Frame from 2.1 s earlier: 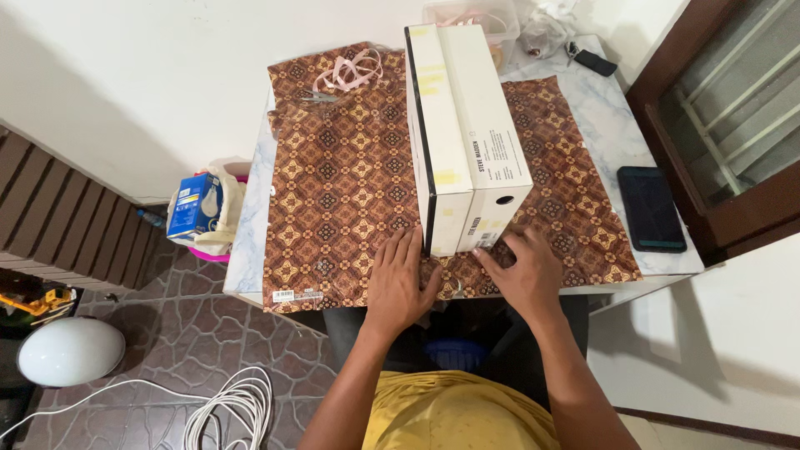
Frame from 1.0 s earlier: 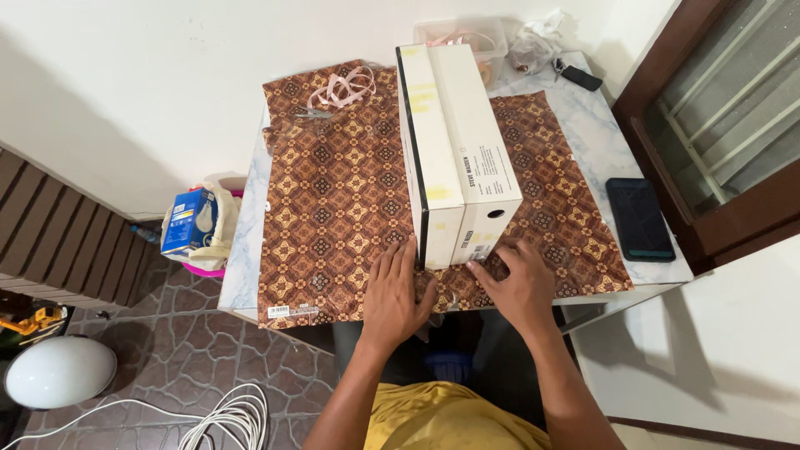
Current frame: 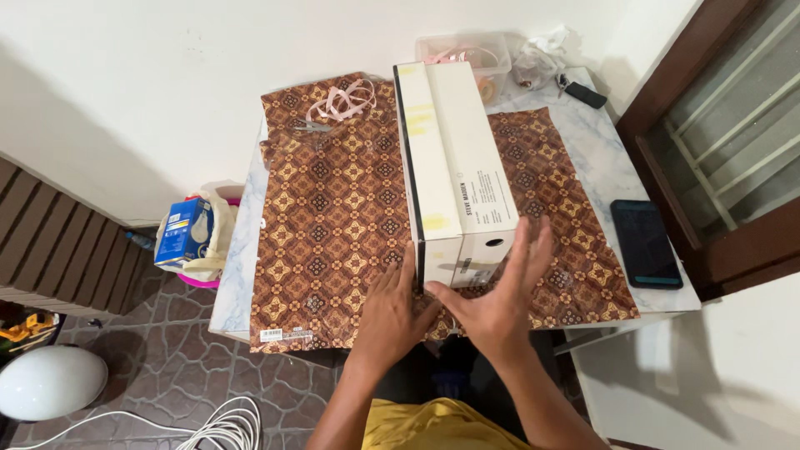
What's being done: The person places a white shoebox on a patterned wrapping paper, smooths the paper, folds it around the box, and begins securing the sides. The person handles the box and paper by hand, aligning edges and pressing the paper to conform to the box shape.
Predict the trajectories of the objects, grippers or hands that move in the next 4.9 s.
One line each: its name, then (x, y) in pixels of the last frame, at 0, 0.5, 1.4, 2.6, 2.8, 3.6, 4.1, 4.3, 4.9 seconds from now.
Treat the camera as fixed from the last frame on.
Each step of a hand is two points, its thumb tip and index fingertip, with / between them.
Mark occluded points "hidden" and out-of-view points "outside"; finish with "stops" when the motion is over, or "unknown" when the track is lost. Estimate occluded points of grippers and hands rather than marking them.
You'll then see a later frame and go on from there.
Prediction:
white shoebox with black trim: (451, 179) (463, 178) (461, 205) (452, 202) stops
left hand: (441, 302)/(403, 243) (450, 310)/(398, 245) (413, 286)/(382, 246) (413, 287)/(401, 256) stops
right hand: (431, 289)/(527, 225) (443, 249)/(529, 212) (527, 273)/(567, 243) (465, 232)/(464, 209) (456, 223)/(456, 195) (458, 232)/(457, 207) (460, 233)/(455, 214) (461, 237)/(456, 216) (457, 250)/(452, 233)

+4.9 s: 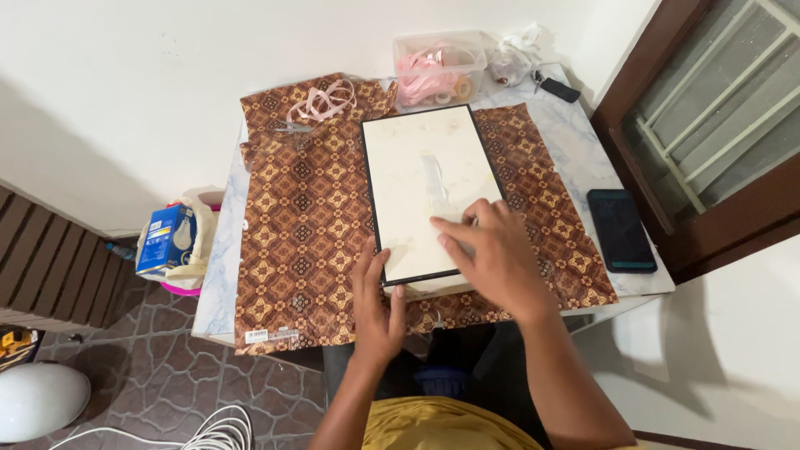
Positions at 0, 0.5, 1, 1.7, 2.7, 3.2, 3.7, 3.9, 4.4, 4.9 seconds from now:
white shoebox with black trim: (434, 198) (432, 196) (432, 196) (432, 196) (432, 196) (432, 196) (434, 199) (447, 187) (436, 193) (469, 202)
left hand: (400, 282)/(384, 248) (493, 309)/(488, 290) (473, 272)/(450, 252) (439, 240)/(419, 197) (438, 239)/(421, 198) (437, 238)/(422, 195) (376, 251)/(367, 220) (405, 287)/(385, 221) (451, 296)/(417, 227) (391, 267)/(374, 227)
right hand: (441, 241)/(436, 225) (428, 264)/(425, 222) (445, 261)/(438, 223) (452, 221)/(455, 194) (453, 219)/(456, 194) (450, 225)/(446, 204) (510, 241)/(507, 212) (554, 247)/(528, 234) (535, 253)/(511, 234) (550, 283)/(527, 246)

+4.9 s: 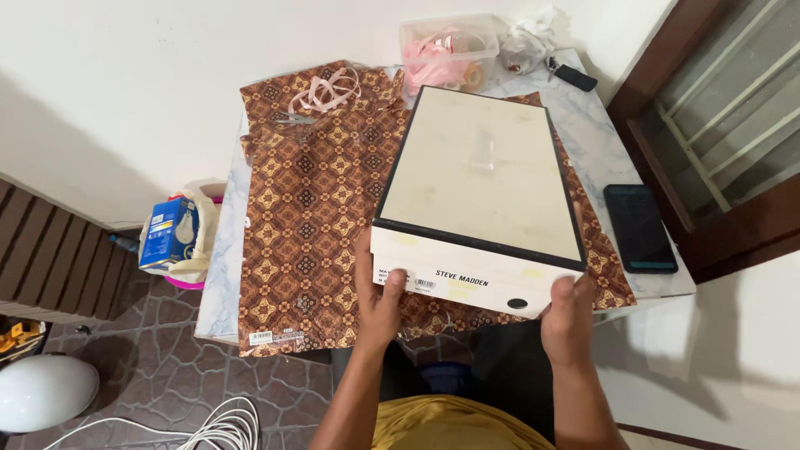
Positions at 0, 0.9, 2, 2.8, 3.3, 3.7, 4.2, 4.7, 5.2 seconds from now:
white shoebox with black trim: (480, 200) (500, 195) (433, 192) (438, 174) (435, 189) (426, 179) (453, 168) (433, 217) (415, 208)
left hand: (400, 269)/(381, 226) (451, 284)/(393, 210) (326, 255)/(343, 226) (317, 256)/(352, 229) (322, 268)/(336, 239) (377, 283)/(347, 258) (409, 296)/(381, 271) (390, 288)/(354, 242) (423, 300)/(354, 278)
right hand: (567, 287)/(541, 245) (591, 261)/(569, 202) (461, 268)/(482, 216) (530, 200)/(559, 158) (545, 198)/(543, 160) (535, 246)/(507, 195) (551, 244)/(512, 232) (559, 275)/(522, 238) (508, 290)/(515, 235)

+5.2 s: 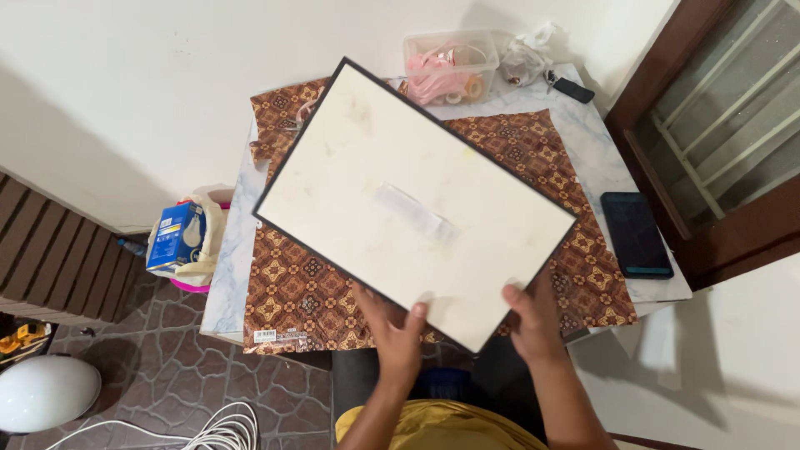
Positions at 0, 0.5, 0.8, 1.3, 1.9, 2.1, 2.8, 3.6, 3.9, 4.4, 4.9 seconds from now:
white shoebox with black trim: (416, 210) (466, 238) (416, 219) (344, 117) (315, 43) (318, 51) (317, 62) (321, 74) stops
brown patterned wrapping paper sheet: (425, 228) (425, 228) (425, 228) (425, 228) (425, 228) (425, 228) (425, 228) (425, 228) (431, 238) (432, 273) (423, 301)
left hand: (422, 301)/(355, 279) (352, 290)/(348, 263) (295, 281)/(298, 265) (262, 176)/(257, 176) (246, 101)/(243, 99) (254, 106)/(244, 101) (261, 112)/(247, 114) (319, 182)/(282, 155) (343, 256)/(317, 221) (345, 300)/(308, 270) (405, 323)/(380, 280)
right hand: (506, 292)/(514, 239) (608, 260)/(574, 235) (512, 285)/(524, 226) (440, 127)/(436, 126) (402, 64)/(412, 57) (402, 73)/(407, 61) (396, 77)/(404, 62) (396, 166)/(414, 128) (433, 246)/(443, 201) (442, 291)/(447, 242) (450, 321)/(454, 268)

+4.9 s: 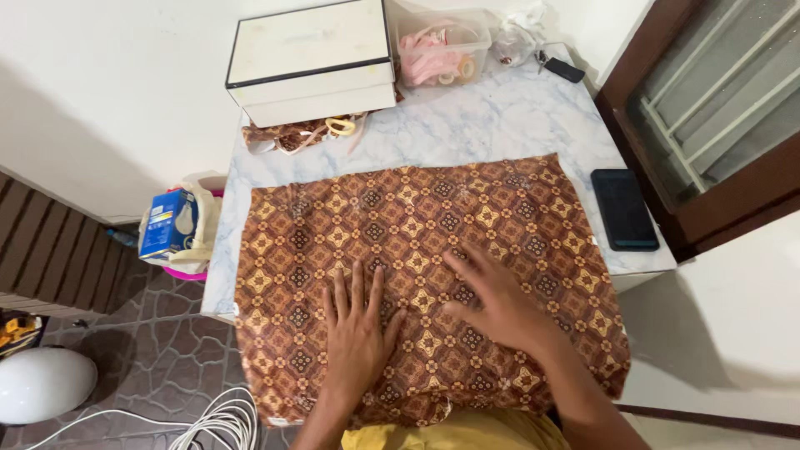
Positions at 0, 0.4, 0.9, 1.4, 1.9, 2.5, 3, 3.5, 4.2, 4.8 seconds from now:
brown patterned wrapping paper sheet: (419, 285) (415, 279) (405, 261) (398, 270) (385, 283) (378, 287) (379, 299) (402, 293) (409, 292) (426, 289)
left hand: (402, 306)/(376, 265) (394, 302)/(367, 264) (446, 285)/(412, 246) (429, 325)/(408, 286) (443, 289)/(415, 242) (448, 303)/(413, 253) (484, 273)/(470, 234) (457, 263)/(429, 225) (375, 265)/(338, 234) (353, 260)/(317, 227)
right hand: (445, 303)/(448, 251) (476, 260)/(486, 224) (467, 234)/(480, 212) (455, 297)/(475, 244) (452, 261)/(463, 218) (486, 229)/(511, 187) (494, 261)/(502, 225) (460, 254)/(467, 218) (471, 258)/(486, 222) (447, 277)/(450, 236)

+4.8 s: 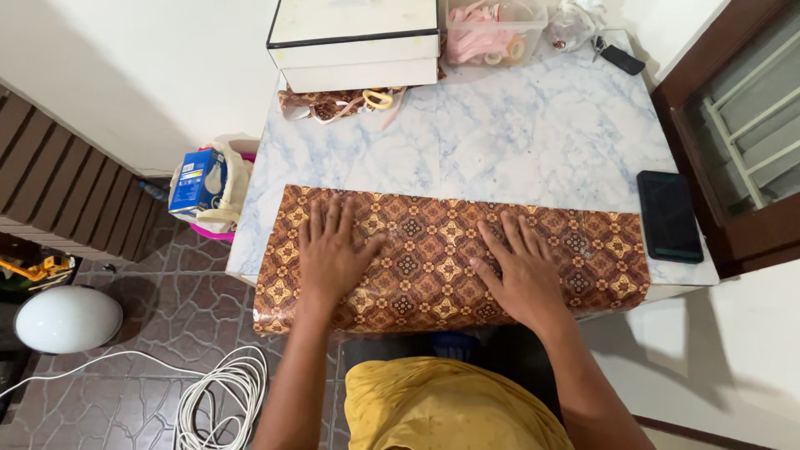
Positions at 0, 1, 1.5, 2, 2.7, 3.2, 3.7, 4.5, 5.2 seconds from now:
brown patterned wrapping paper sheet: (450, 273) (449, 259) (453, 240) (452, 224) (454, 204) (452, 202) (453, 197) (452, 204) (459, 192)
left hand: (383, 232)/(350, 197) (394, 237)/(364, 200) (429, 240)/(396, 200) (432, 214)/(403, 183) (447, 215)/(415, 179) (456, 222)/(417, 181) (459, 237)/(434, 202) (336, 179)/(285, 163) (297, 156)/(294, 143)
right hand: (474, 262)/(481, 222) (477, 254)/(489, 221) (480, 222)/(488, 194) (468, 239)/(479, 202) (463, 232)/(475, 197) (461, 236)/(466, 207) (469, 226)/(467, 202) (470, 255)/(466, 231) (467, 257)/(466, 233)

